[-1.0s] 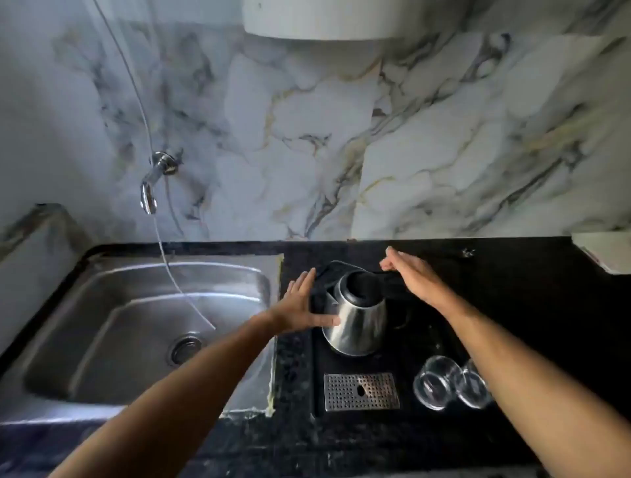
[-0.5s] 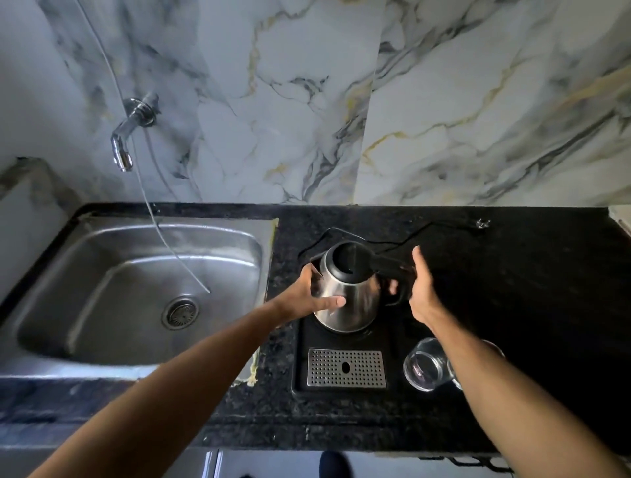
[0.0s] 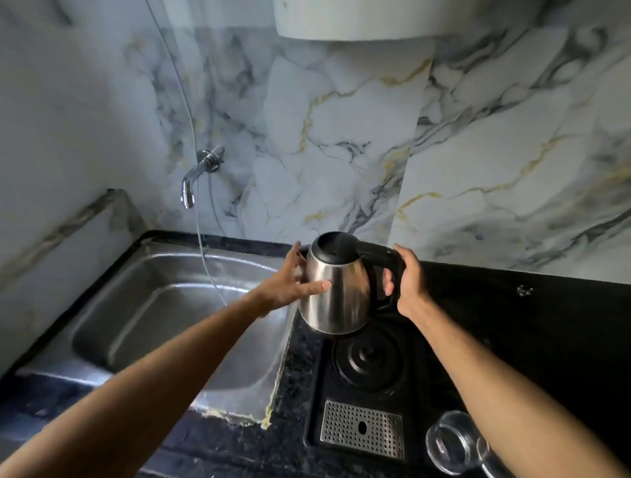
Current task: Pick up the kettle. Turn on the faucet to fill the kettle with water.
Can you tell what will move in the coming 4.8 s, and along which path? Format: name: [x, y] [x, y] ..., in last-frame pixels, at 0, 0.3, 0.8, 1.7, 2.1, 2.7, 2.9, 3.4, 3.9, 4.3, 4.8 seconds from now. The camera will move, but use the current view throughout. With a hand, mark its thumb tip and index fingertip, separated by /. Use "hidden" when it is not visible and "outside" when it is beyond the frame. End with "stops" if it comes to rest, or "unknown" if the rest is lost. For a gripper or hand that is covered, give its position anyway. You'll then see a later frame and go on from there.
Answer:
steel electric kettle with black handle and lid: [338, 286] [268, 257] [196, 239] [193, 247] [193, 246] [190, 244] [189, 243] [189, 243] stops
chrome faucet handle: [187, 192] [187, 192] [187, 192] [183, 189] [182, 187] [175, 186] stops
left hand: [329, 287]/[309, 248] [270, 238]/[251, 206] [197, 223]/[193, 192] [194, 195]/[183, 196] [191, 198]/[182, 198] [159, 161]/[183, 187] [143, 157]/[180, 188] [140, 154]/[179, 187] [140, 152]/[179, 185] [160, 162]/[180, 186] [172, 178]/[181, 189]
right hand: [391, 246]/[385, 272] [312, 211]/[306, 234] [237, 205]/[235, 228] [230, 223]/[221, 239] [229, 222]/[221, 235] [229, 220]/[220, 234] [228, 218]/[218, 233] [229, 219]/[218, 232] stops

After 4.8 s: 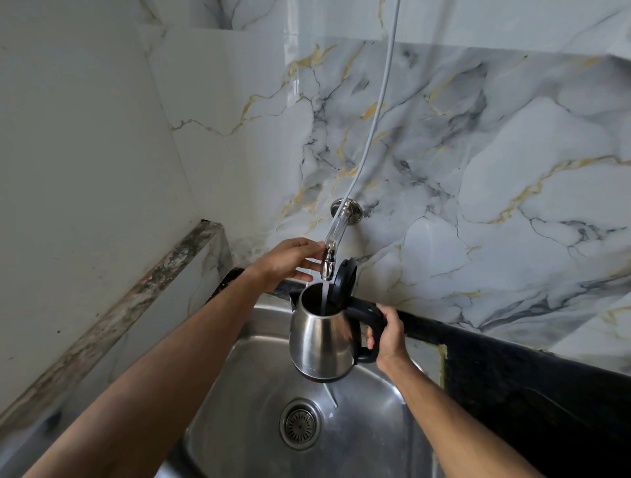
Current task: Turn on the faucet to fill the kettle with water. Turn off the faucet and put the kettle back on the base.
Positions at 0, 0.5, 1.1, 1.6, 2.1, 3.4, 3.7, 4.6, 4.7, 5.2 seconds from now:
steel electric kettle with black handle and lid: [324, 336] [324, 337] [324, 337] [325, 337] [338, 351] outside outside outside stops
chrome faucet handle: [328, 259] [328, 259] [329, 259] [329, 258] hidden [345, 273] stops
left hand: [323, 244]/[325, 255] [323, 248]/[325, 255] [328, 266]/[326, 258] [337, 266]/[325, 257] [365, 280]/[357, 255] [563, 435]/[540, 434] outside outside outside outside
right hand: [377, 307]/[367, 324] [377, 308]/[368, 326] [377, 308]/[368, 330] [378, 308]/[368, 329] [389, 320]/[381, 342] outside outside outside outside outside

